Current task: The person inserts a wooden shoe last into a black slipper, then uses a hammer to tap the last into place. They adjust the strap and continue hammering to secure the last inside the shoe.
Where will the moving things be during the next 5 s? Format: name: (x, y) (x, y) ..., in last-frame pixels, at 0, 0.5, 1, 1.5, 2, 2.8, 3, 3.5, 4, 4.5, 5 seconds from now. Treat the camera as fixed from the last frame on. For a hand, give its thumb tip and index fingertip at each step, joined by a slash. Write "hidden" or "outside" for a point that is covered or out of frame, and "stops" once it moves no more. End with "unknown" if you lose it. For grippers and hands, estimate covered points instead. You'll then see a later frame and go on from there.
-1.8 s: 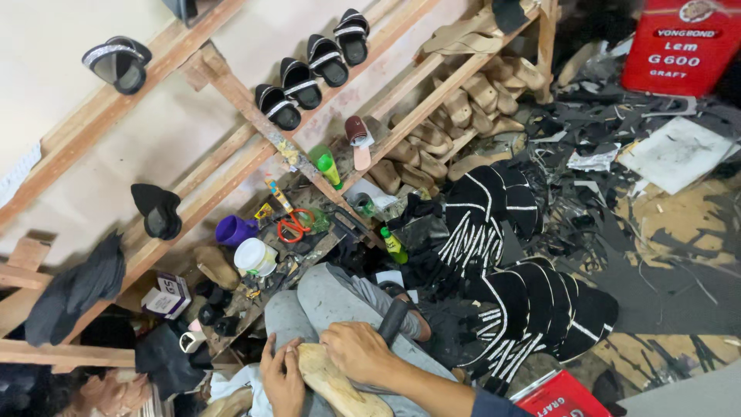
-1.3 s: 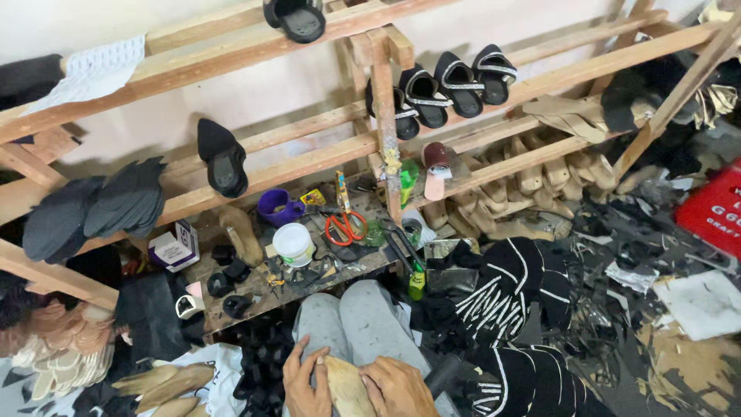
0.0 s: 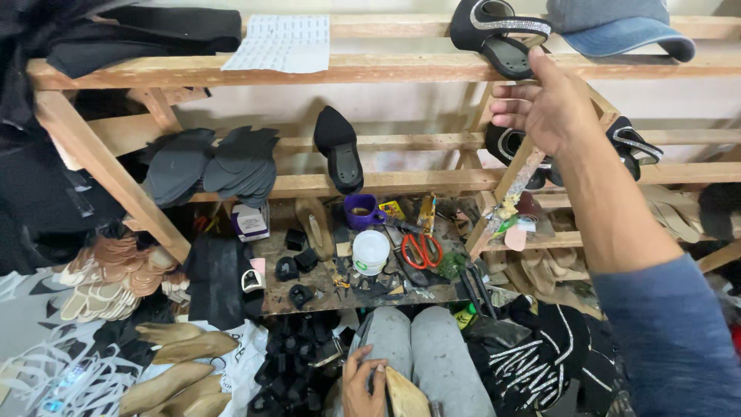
black slingback shoe with rhinestone strap: (500, 32) (503, 42) (363, 250) (363, 286) (376, 288) (375, 285) (376, 290) (371, 286) (431, 217) (441, 146) (441, 146)
wooden shoe last: (405, 396) (404, 400) outside stops
left hand: (380, 367)/(383, 363) (376, 369)/(380, 365) (335, 317)/(374, 289) (334, 321)/(387, 297) (347, 314)/(394, 300) (355, 330)/(372, 330) (353, 328)/(374, 326) (335, 316)/(375, 305) (378, 331)/(378, 311) (375, 354)/(377, 339) (375, 353)/(380, 341)
right hand: (531, 57)/(516, 70) (490, 83)/(505, 79) (396, 349)/(396, 328) (406, 378)/(407, 368) (409, 363)/(405, 348) (411, 359)/(419, 341) (412, 357)/(418, 345) (399, 341)/(404, 334) (443, 285)/(450, 275) (424, 226)/(428, 210) (329, 174)/(343, 142)

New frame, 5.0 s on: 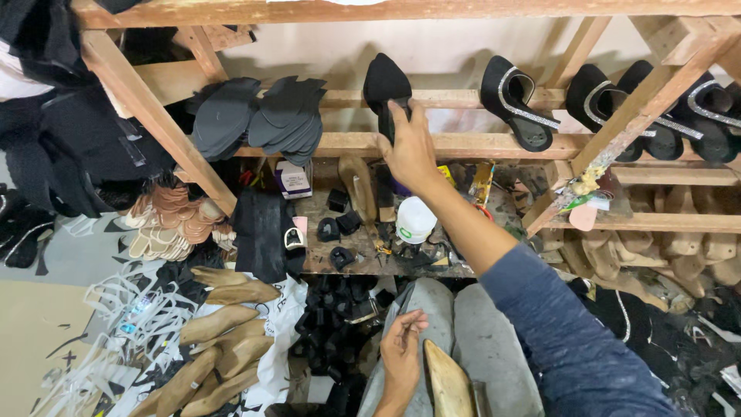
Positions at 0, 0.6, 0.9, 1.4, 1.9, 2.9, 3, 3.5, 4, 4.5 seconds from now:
wooden shoe last: (448, 385) (448, 385) (448, 385) outside outside (379, 372) (375, 370) outside outside (480, 404)
black pointed insole: (389, 97) (384, 283) (375, 284) (380, 294) (370, 301) (449, 356) (449, 356) (449, 356) (452, 355) (452, 329)
black-handled cobbler's hammer: (479, 400) (479, 400) (479, 400) (479, 400) (479, 400) (489, 405) (503, 404) outside stops
left hand: (415, 324)/(421, 313) (387, 296)/(382, 271) (356, 299)/(377, 277) (358, 308)/(383, 286) (344, 318)/(369, 294) outside/(372, 349) outside/(362, 344) outside/(466, 387) (418, 387)/(407, 338) outside/(472, 388)
right hand: (380, 132)/(398, 95) (433, 339)/(431, 308) (485, 395)/(482, 378) outside/(442, 358) outside/(455, 376) outside outside outside/(513, 390) (502, 410)/(509, 382) (507, 383)/(510, 368)

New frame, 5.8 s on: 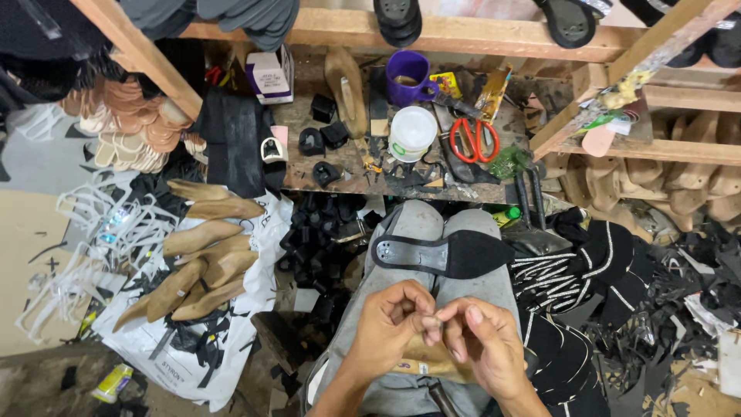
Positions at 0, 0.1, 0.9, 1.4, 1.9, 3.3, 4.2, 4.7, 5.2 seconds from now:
wooden shoe last: (426, 359) (426, 359) (407, 346) (279, 302) hidden (294, 338) stops
black pointed insole: (442, 255) (442, 255) (442, 255) (442, 255) (442, 255) (430, 269) (411, 231) (396, 242) (400, 244)
wooden shoe last: (346, 90) (346, 90) (346, 90) (346, 90) (346, 92) (514, 303) (452, 281) (440, 270) (404, 246)
left hand: (432, 315)/(429, 312) (428, 317)/(425, 317) (379, 377)/(386, 333) (290, 305)/(286, 305) (351, 108)/(325, 85) (434, 254)/(435, 223) (391, 256)/(458, 239) (425, 257)/(428, 237) (366, 210)/(422, 216)
right hand: (477, 307)/(441, 317) (468, 307)/(440, 316) (466, 275)/(467, 271) (455, 284)/(455, 278) (444, 290)/(442, 281) (511, 340)/(520, 310) (455, 339)/(479, 293) (460, 327)/(461, 280) (434, 332)/(449, 283)

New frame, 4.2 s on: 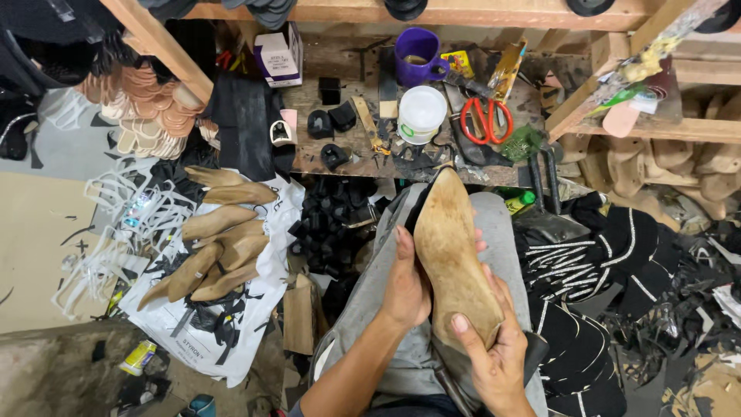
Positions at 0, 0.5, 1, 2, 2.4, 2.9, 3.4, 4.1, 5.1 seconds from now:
black pointed insole: (416, 211) (400, 222) (404, 224) (412, 230) (410, 235) (413, 236) (416, 233) (484, 222) (448, 217)
wooden shoe last: (456, 261) (442, 251) (407, 228) (455, 266) (453, 272) (457, 277) (462, 273) (401, 204) (443, 232)
left hand: (392, 233)/(462, 217) (426, 235)/(432, 216) (369, 188)/(426, 195) (446, 282)/(478, 236) (450, 292)/(478, 237) (458, 291)/(481, 236) (469, 286)/(482, 233) (499, 243)/(515, 195) (419, 237)/(409, 194)
right hand: (456, 317)/(483, 272) (460, 304)/(463, 258) (436, 310)/(452, 263) (482, 365)/(462, 285) (485, 369)/(460, 280) (490, 369)/(460, 284) (496, 363)/(456, 289) (510, 269)/(507, 228) (488, 262)/(460, 214)

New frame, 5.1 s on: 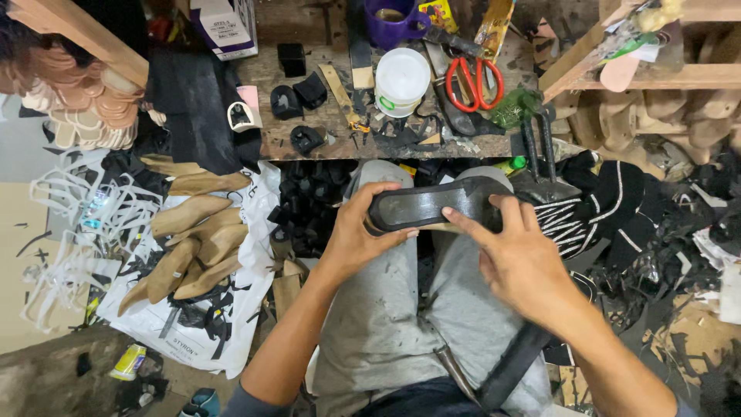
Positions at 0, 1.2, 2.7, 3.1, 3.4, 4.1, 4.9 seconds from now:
red-handled scissors: (474, 81) (474, 81) (474, 81) (474, 81) (474, 81) (459, 78) (486, 53)
right hand: (491, 256)/(458, 207) (517, 113)/(519, 106) (503, 94)/(506, 83) (529, 100)/(528, 95) (528, 102)/(526, 93) (467, 116)/(476, 102) (463, 91)/(464, 89)

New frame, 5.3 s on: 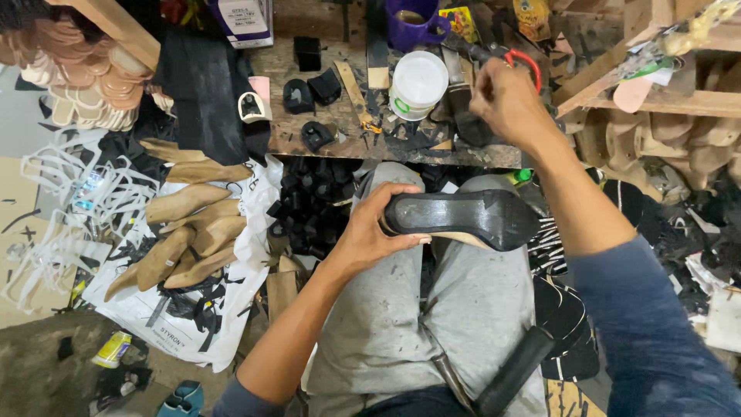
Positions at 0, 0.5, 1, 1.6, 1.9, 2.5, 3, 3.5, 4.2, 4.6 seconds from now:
black pointed insole: (461, 217) (492, 211) (445, 219) (490, 216) (496, 216) (466, 224) (489, 221) (497, 232) (423, 248) (413, 252)
wooden shoe last: (463, 239) (425, 239) (445, 242) (386, 232) (385, 228) (466, 248) (439, 239) (470, 252) (474, 305) (462, 306)
black-handled cobbler's hammer: (514, 373) (514, 373) (514, 373) (514, 373) (514, 373) (539, 289) (463, 252) (512, 373) (551, 406) (551, 406)
left hand: (425, 241)/(417, 191) (425, 244)/(416, 191) (423, 246)/(412, 192) (422, 243)/(409, 191) (425, 245)/(414, 193) (429, 248)/(421, 197) (422, 244)/(417, 196) (442, 249)/(483, 209) (479, 348)/(507, 249) (466, 331)/(497, 254)
right hand: (470, 100)/(477, 92) (436, 238)/(429, 223) (425, 210)/(428, 202) (418, 221)/(413, 203) (447, 256)/(447, 234) (515, 319)/(519, 288) (458, 275)/(458, 260) (515, 360)/(510, 350) (453, 363)/(499, 320) (447, 370)/(493, 323)

